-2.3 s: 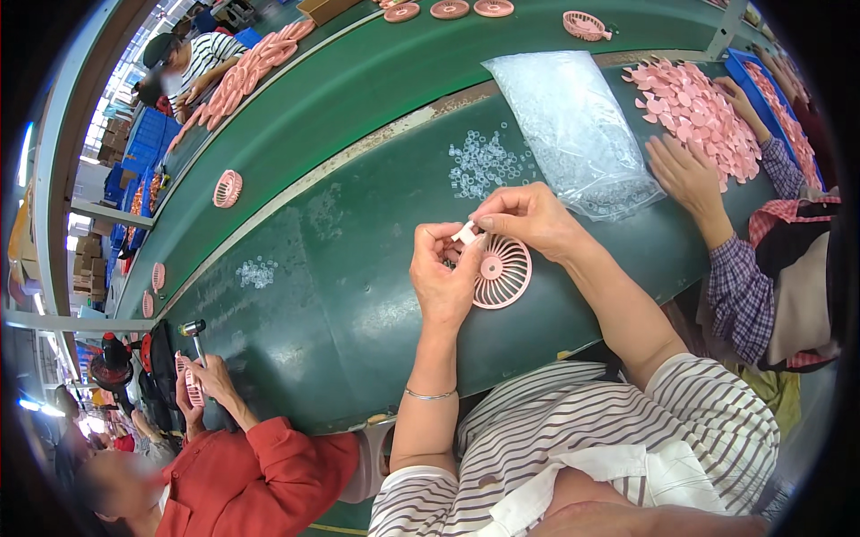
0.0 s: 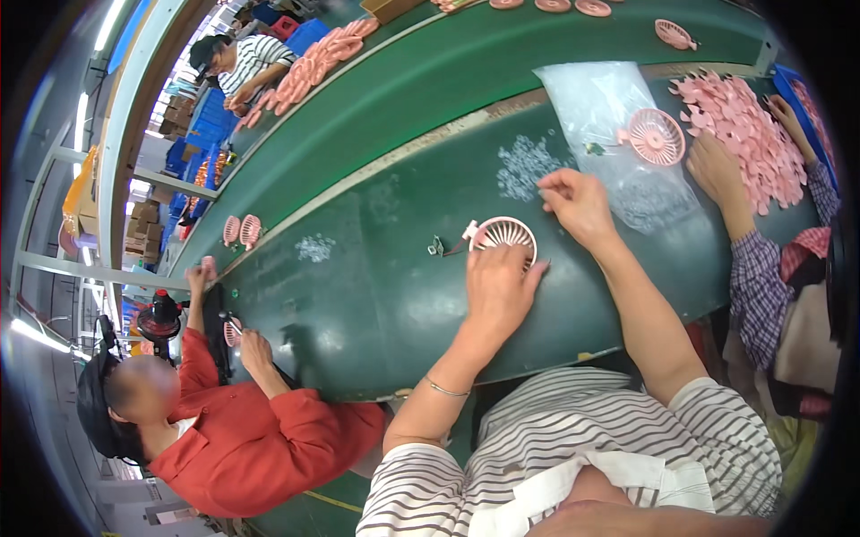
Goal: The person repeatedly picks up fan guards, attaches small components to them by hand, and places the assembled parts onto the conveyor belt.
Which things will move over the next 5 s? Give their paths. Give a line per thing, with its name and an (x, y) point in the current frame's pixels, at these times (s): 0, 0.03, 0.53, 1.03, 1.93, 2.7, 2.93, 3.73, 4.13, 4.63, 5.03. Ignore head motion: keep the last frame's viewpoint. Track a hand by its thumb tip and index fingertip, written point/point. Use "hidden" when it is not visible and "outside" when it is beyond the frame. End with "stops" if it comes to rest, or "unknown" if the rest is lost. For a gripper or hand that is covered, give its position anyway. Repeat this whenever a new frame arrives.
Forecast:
pink fan guard: (504, 244) (511, 244) (528, 258) (547, 257) (527, 255) (627, 127) (664, 138) stops
pink fan guard: (250, 231) (250, 231) (250, 231) (250, 231) (250, 231) (250, 231) (250, 231) (394, 149) (543, 256) (534, 258) (529, 267)
left hand: (525, 255)/(515, 252) (526, 254)/(517, 248) (505, 234)/(495, 218) (532, 235)/(514, 224) (514, 231)/(499, 209) (588, 112)/(572, 99) (483, 108)/(469, 91) (379, 166)/(377, 163) (518, 239)/(505, 226) stops
right hand: (547, 191)/(543, 184) (549, 190)/(545, 183) (542, 200)/(540, 195) (535, 212)/(532, 210) (530, 219)/(517, 193) (569, 228)/(573, 224) (565, 214)/(569, 211) (555, 208)/(555, 206) (533, 207)/(534, 202) (531, 215)/(529, 214) (526, 219)/(525, 219)

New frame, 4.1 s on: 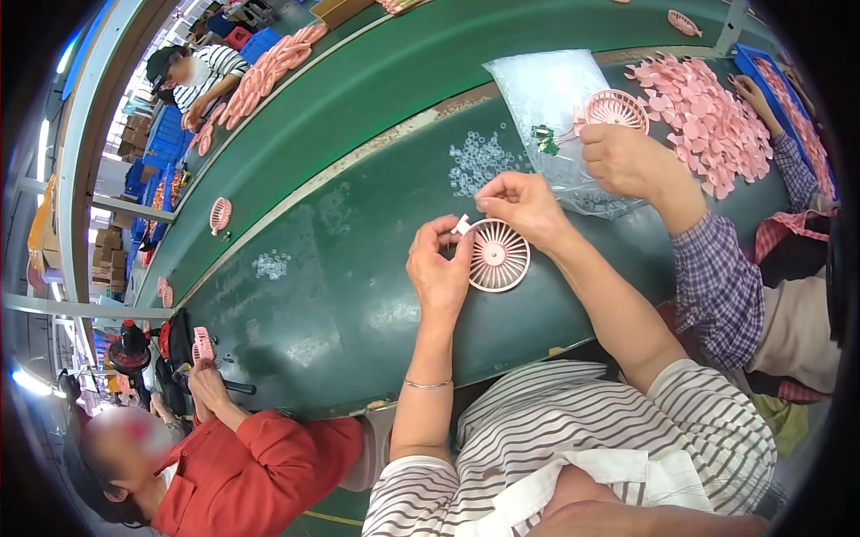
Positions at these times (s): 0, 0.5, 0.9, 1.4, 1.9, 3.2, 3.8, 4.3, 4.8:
pink fan guard: (493, 255) (487, 258) (483, 267) (480, 271) (477, 273) (615, 124) stops
pink fan guard: (220, 213) (220, 213) (220, 213) (220, 213) (220, 213) (220, 213) (333, 148) (496, 254) (489, 262)
left hand: (469, 236)/(455, 224) (472, 238)/(461, 221) (473, 239)/(459, 224) (471, 245)/(452, 238) (471, 251)/(456, 243) (290, 153)/(276, 165) (317, 160)/(307, 153) (471, 238)/(457, 222) (474, 241)/(457, 226)
right hand: (481, 202)/(482, 197) (480, 211)/(478, 209) (475, 216)/(475, 215) (474, 218)/(471, 214) (476, 227)/(473, 221) (468, 229)/(467, 232) (489, 219)/(485, 218) (478, 203)/(475, 199) (474, 214)/(471, 212)

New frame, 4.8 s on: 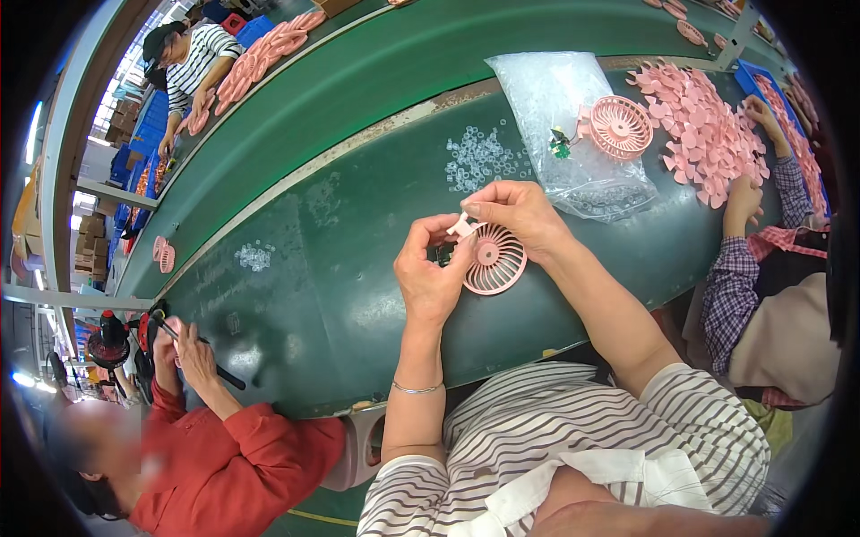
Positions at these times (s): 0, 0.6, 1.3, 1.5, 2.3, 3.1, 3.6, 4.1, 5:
pink fan guard: (490, 258) (479, 252) (394, 195) (535, 128) (630, 158) stops
pink fan guard: (167, 258) (167, 258) (167, 258) (167, 258) (234, 187) (473, 259) (485, 258) stops
left hand: (469, 236)/(451, 220) (457, 233)/(439, 207) (360, 199)/(355, 187) (484, 120)/(477, 107) (258, 180)/(253, 177) (455, 232)/(449, 210) (468, 232)/(454, 212) (474, 226)/(462, 210) (471, 225)/(453, 215)
right hand: (470, 208)/(467, 206) (472, 206)/(457, 187) (498, 190)/(498, 182) (472, 199)/(477, 190) (497, 192)/(495, 185) (484, 192)/(483, 188) (475, 204)/(472, 199) (477, 200)/(474, 196) (475, 208)/(470, 208)

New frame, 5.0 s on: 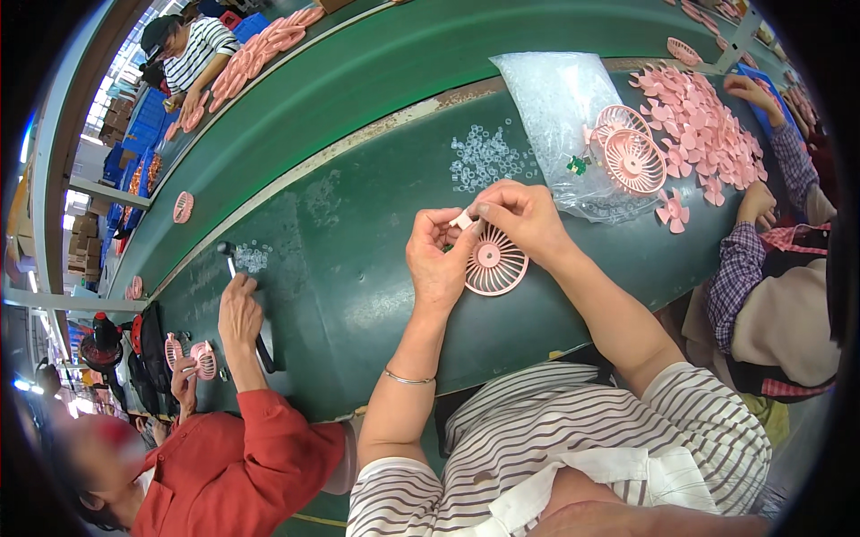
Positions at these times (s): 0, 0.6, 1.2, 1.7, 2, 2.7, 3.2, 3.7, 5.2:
pink fan guard: (492, 258) (495, 259) (496, 260) (490, 255) (459, 239) (658, 105) stops
pink fan guard: (183, 207) (183, 207) (183, 207) (183, 207) (183, 207) (183, 207) (224, 160) (311, 138) (494, 253)
left hand: (478, 225)/(460, 214) (481, 227)/(465, 215) (482, 228)/(464, 217) (470, 225)/(455, 200) (425, 213)/(414, 198) (454, 77)/(442, 72) (237, 170)/(221, 165) (332, 153)/(320, 166) (472, 235)/(460, 214)
right hand: (483, 207)/(477, 207) (481, 205)/(478, 204) (483, 208)/(480, 209) (477, 205)/(465, 209) (488, 187)/(478, 201) (486, 206)/(489, 200) (507, 196)/(500, 184) (500, 194)/(501, 189) (499, 188)/(492, 179)

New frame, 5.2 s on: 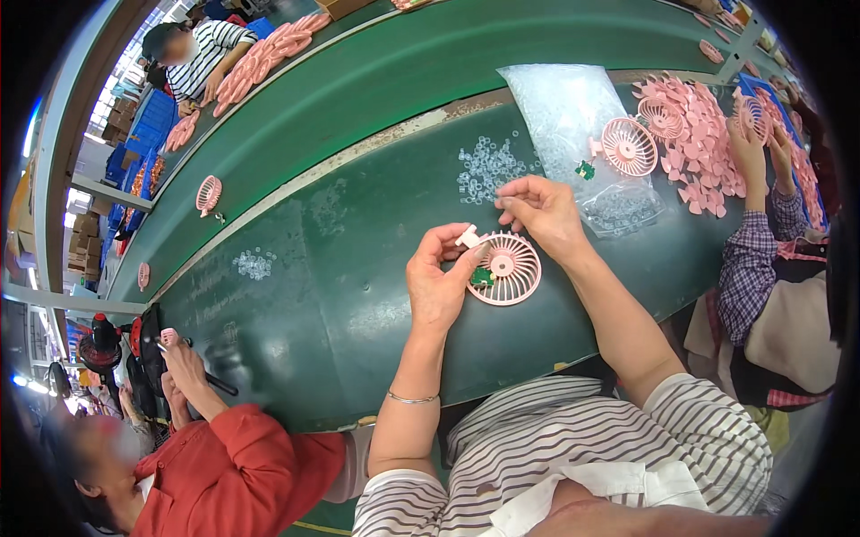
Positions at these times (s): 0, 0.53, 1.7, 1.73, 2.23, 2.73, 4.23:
pink fan guard: (504, 267) (505, 272) (502, 276) (501, 276) (495, 275) (415, 227) hidden
pink fan guard: (208, 195) (208, 195) (208, 195) (208, 195) (208, 195) (208, 195) (369, 159)
left hand: (479, 248)/(467, 227) (484, 246)/(474, 220) (487, 243)/(472, 231) (485, 242)/(471, 231) (475, 243)/(460, 216) (380, 215)/(377, 205) (353, 157)/(347, 149)
right hand: (507, 200)/(500, 192) (498, 218)/(492, 213) (491, 224)/(487, 222) (490, 224)/(485, 223) (482, 221)/(473, 237) (510, 196)/(512, 192) (523, 191)/(517, 185)

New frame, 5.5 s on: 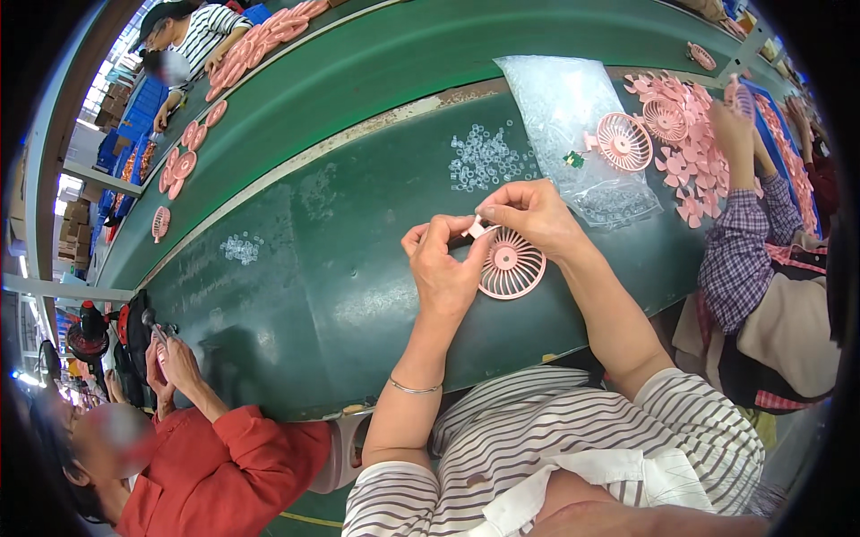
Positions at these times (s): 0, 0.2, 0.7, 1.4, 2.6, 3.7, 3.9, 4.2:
pink fan guard: (508, 260) (499, 256) (499, 249) (649, 109) hidden (630, 100) stops
pink fan guard: (161, 222) (161, 222) (161, 222) (161, 222) (178, 197) (454, 261) (458, 261) (473, 261)
left hand: (488, 237)/(469, 226) (478, 231)/(460, 217) (459, 225)/(444, 208) (598, 96)/(579, 88) (194, 191)/(186, 197) (430, 225)/(413, 193) (462, 234)/(465, 199) (461, 230)/(457, 209)
right hand: (486, 212)/(484, 214) (480, 226)/(477, 217) (489, 192)/(479, 207) (501, 182)/(509, 175) (527, 183)/(524, 174) (496, 185)/(496, 181) stops

